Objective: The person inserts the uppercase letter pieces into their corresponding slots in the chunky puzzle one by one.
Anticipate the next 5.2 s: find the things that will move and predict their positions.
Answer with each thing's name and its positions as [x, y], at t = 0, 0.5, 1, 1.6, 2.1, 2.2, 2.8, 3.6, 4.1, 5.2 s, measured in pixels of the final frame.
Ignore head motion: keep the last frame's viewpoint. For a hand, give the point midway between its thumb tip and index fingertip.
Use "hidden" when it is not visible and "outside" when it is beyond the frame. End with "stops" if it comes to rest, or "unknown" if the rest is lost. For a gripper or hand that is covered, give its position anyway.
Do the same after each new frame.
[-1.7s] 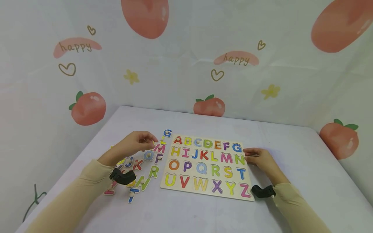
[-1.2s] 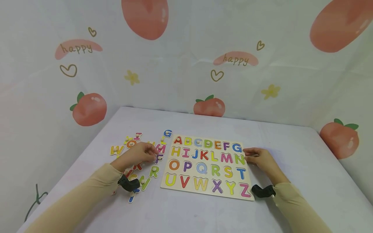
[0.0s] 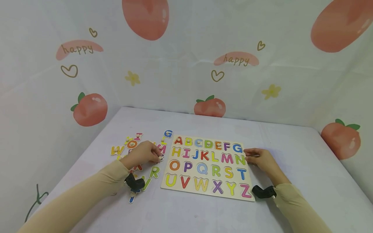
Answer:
purple letter F piece: [160, 159] [182, 142] [218, 139] [227, 145] stops
left hand: [157, 161] [180, 145] [217, 141] [226, 145] [226, 146] [226, 146] [226, 147] [225, 145] [200, 138] [150, 134]

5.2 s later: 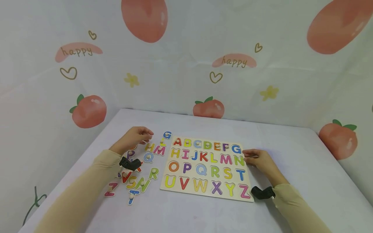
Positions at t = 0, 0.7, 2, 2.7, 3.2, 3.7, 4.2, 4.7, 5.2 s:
blue letter G piece: [167, 135] [168, 135] [185, 128] [237, 148] stops
left hand: [149, 136] [163, 134] [182, 130] [234, 148] [236, 149] [236, 150] [236, 149] [236, 149] [235, 144]

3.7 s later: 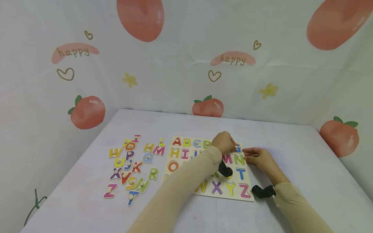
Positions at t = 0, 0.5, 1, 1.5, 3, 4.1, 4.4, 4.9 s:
yellow letter H piece: [148, 148] [148, 148] [148, 148] [148, 148] [149, 148] [154, 140] [170, 146] [176, 153]
left hand: [235, 149] [236, 148] [235, 148] [234, 143] [144, 145] [152, 141] [167, 148] [173, 154]

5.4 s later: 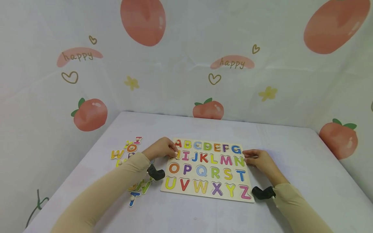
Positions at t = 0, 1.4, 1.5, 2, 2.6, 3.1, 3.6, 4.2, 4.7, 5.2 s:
pink letter I piece: [138, 140] [138, 140] [138, 140] [138, 140] [138, 140] [157, 136] [185, 154] stops
left hand: [174, 156] [154, 133] [147, 130] [133, 138] [136, 140] [155, 137] [184, 154] [184, 158] [183, 150] [157, 136]

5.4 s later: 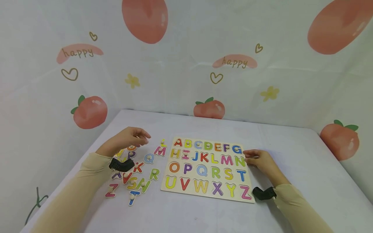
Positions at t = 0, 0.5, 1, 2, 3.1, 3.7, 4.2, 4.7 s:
blue letter J piece: [130, 165] [130, 165] [131, 165] [180, 148] [195, 156] stops
left hand: [146, 141] [129, 163] [129, 167] [179, 148] [196, 158] [196, 158] [185, 141] [150, 143]

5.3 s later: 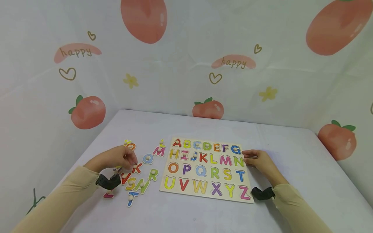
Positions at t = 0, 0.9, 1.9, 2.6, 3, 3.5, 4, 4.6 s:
red letter K piece: [137, 168] [137, 166] [197, 153] [203, 157] stops
left hand: [131, 169] [134, 167] [193, 154] [201, 157] [200, 158] [200, 159] [197, 146] [142, 130]

